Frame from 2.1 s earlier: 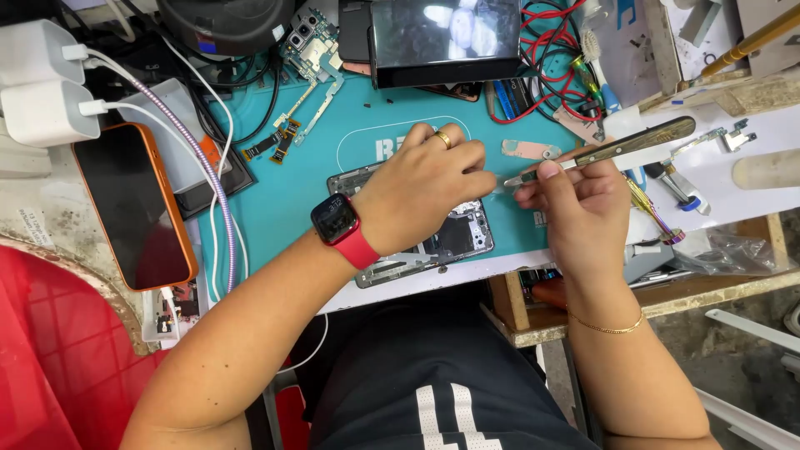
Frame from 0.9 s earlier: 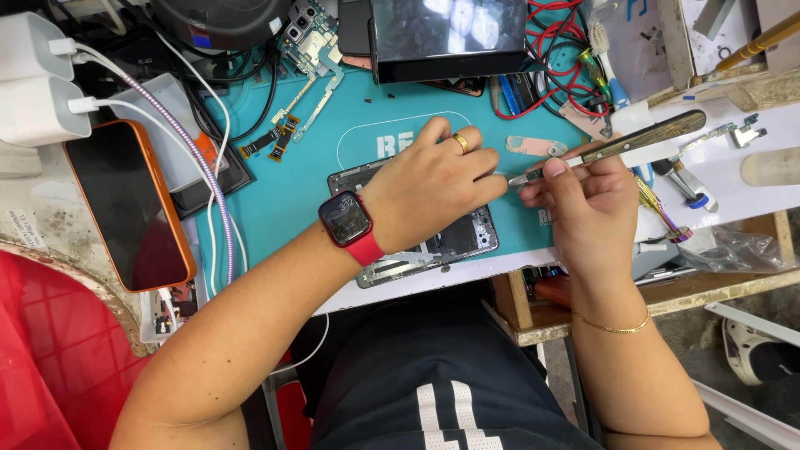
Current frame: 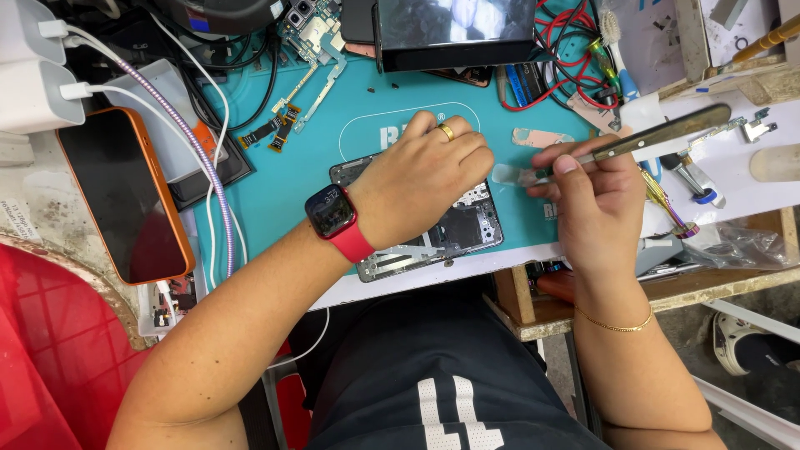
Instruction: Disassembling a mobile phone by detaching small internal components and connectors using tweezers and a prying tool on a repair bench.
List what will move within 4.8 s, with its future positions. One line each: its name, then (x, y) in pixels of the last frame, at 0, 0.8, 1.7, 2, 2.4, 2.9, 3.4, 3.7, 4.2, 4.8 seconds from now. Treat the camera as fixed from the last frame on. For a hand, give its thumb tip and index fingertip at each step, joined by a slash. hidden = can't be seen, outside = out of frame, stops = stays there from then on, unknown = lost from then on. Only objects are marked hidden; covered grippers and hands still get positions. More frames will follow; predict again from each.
long gray adhesive strip: hidden (413, 197) (413, 197) (412, 202) (414, 201) (410, 203) (405, 202) (390, 215) (372, 230) (377, 218)
left hand: (451, 153)/(463, 178) (402, 263)/(409, 249) (400, 274)/(422, 254) (400, 276)/(420, 255) (398, 276)/(420, 251) (398, 276)/(420, 251) (395, 274)/(420, 250) (398, 276)/(422, 250) (400, 276)/(420, 253) (330, 296)/(338, 290)
right hand: (561, 160)/(565, 162) (520, 209)/(524, 167) (481, 195)/(471, 157) (466, 197)/(478, 185) (480, 187)/(485, 192) (472, 196)/(480, 201) (452, 210)/(458, 218) (428, 228)/(438, 239) (407, 244)/(421, 256) (425, 210)/(434, 226)

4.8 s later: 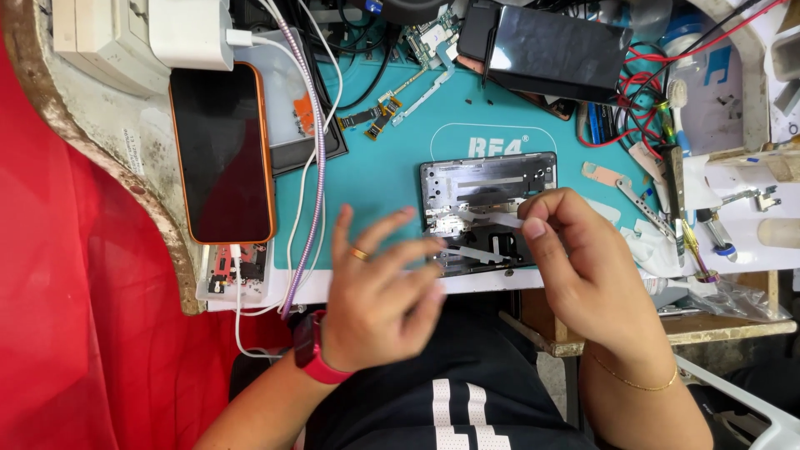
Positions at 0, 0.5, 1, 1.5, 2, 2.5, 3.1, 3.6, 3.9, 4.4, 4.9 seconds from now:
wooden-handled scalpel prying tool: (678, 202) (678, 202) (678, 202) (678, 202) (671, 204) (666, 205) (594, 210) (543, 187) (543, 189) (543, 191) (583, 173)
long gray adhesive strip: (488, 219) (488, 227) (488, 199) (489, 165) (486, 171) stops
left hand: (441, 283)/(437, 281) (438, 205)/(460, 193) (427, 186)/(446, 187) (443, 179)/(451, 160) (411, 188)/(407, 155) (399, 235)/(397, 215) (401, 253)/(434, 220) (404, 245)/(439, 219) (407, 244)/(440, 220) (409, 243)/(440, 221) (435, 196)/(457, 204)
right hand: (532, 219)/(533, 236) (542, 242)/(539, 257) (559, 205)/(556, 218) (537, 164)/(538, 173) (670, 192)/(665, 195) (681, 245)/(689, 226) (533, 213)/(543, 215) (494, 196)/(499, 196) (492, 199)/(497, 197) (493, 198)/(498, 197) (537, 177)/(542, 177)

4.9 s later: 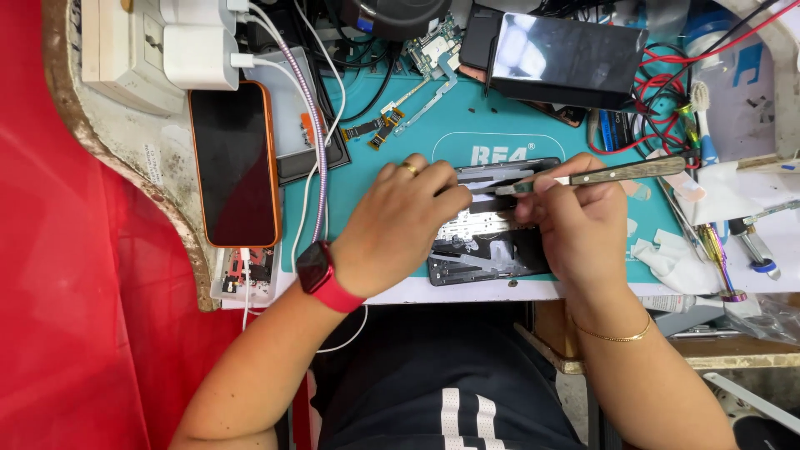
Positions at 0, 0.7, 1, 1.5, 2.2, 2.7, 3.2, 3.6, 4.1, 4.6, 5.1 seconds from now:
wooden-handled scalpel prying tool: (592, 177) (599, 173) (596, 173) (552, 199) (537, 202) (538, 201) (538, 204) (576, 183) (581, 179) (667, 189) (655, 237)
left hand: (434, 201)/(455, 209) (447, 190)/(453, 207) (454, 195)/(455, 212) (431, 197)/(435, 216) (412, 222)/(435, 230) (412, 223)/(435, 231) (418, 220)/(434, 232) (446, 198)/(452, 217) (460, 194)/(457, 208) (410, 202)/(441, 211) (391, 239)/(391, 254)
right hand: (543, 182)/(547, 182) (543, 177)/(549, 176) (543, 178)/(548, 176) (497, 206)/(506, 202) (487, 207)/(495, 207) (488, 208)/(497, 208) (483, 209)/(492, 209) (521, 187)/(528, 188) (525, 186)/(532, 187) (599, 203)/(603, 197) (669, 251)/(690, 239)

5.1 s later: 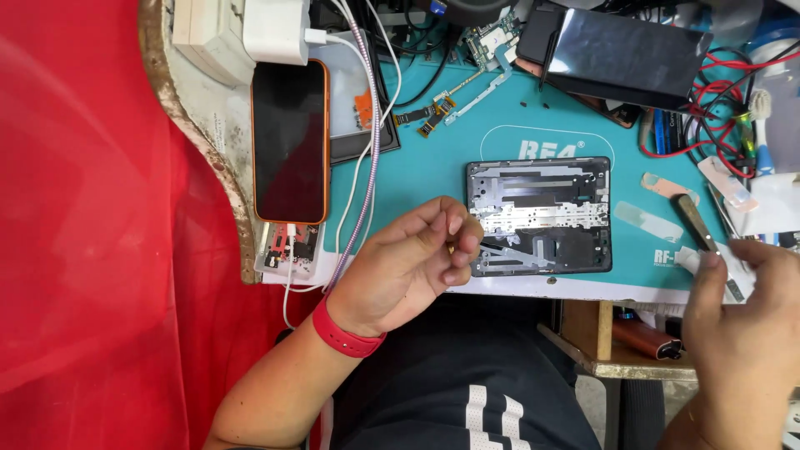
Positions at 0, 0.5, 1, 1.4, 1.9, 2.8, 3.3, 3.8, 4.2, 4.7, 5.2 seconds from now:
left hand: (448, 219)/(447, 234) (460, 278)/(477, 271) (458, 272)/(479, 264) (458, 274)/(479, 263) (459, 278)/(476, 270) (455, 275)/(477, 267) (457, 272)/(477, 266) (457, 274)/(477, 267) (454, 273)/(474, 266) (456, 274)/(476, 265) (456, 271)/(477, 260)
right hand: (717, 257)/(741, 246) (506, 216)/(513, 209) (509, 205)/(509, 205) (519, 211)/(518, 203) (520, 228)/(510, 234) (507, 213)/(519, 219) (511, 215)/(522, 179) (508, 213)/(519, 173) (503, 207)/(513, 166) (492, 200)/(488, 155) (487, 192)/(508, 153)

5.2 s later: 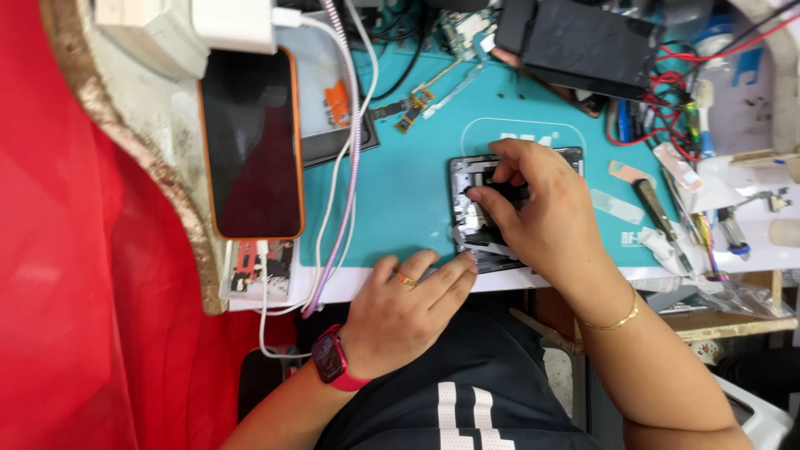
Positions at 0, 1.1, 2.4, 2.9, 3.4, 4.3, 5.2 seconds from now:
small thin metal blade: hidden hidden (641, 234) (568, 195) (514, 188) stops
left hand: (455, 278)/(473, 265) (471, 278)/(456, 253) (499, 272)/(503, 250) (511, 254)/(504, 205) (514, 264)/(506, 203) stops
right hand: (473, 191)/(494, 151) (759, 174)/outside (630, 227)/(631, 231) (600, 203)/(583, 192) (533, 185)/(522, 185) (525, 188)/(515, 187) (530, 186)/(523, 188)

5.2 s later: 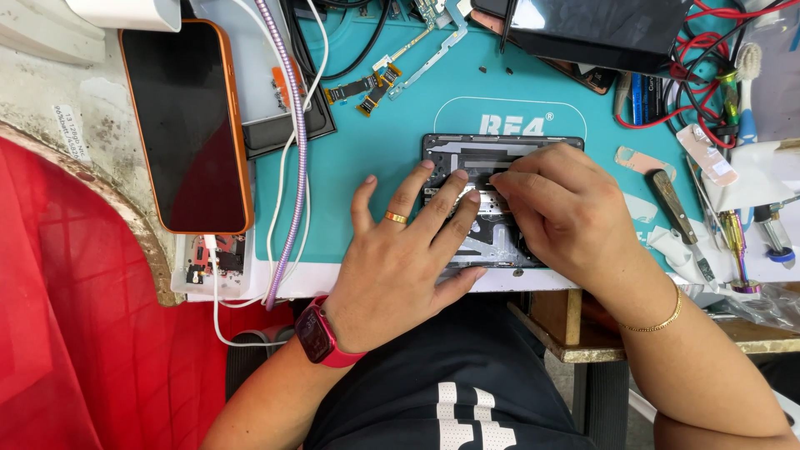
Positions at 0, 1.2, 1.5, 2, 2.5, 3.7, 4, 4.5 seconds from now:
small thin metal blade: (486, 186) (487, 187) (496, 186) (514, 186) (525, 188) (485, 216) (484, 215) (493, 215)
left hand: (486, 266)/(477, 198) (486, 266)/(477, 197) (484, 266)/(477, 197) (486, 266)/(476, 197) (488, 265)/(478, 198) (467, 275)/(472, 233) stops
right hand: (506, 183)/(498, 185) (507, 184)/(497, 186) (512, 183)/(506, 185) (532, 181)/(526, 186) (542, 183)/(537, 188) (501, 222)/(493, 222) (498, 224)/(492, 221) (511, 212)/(504, 217)

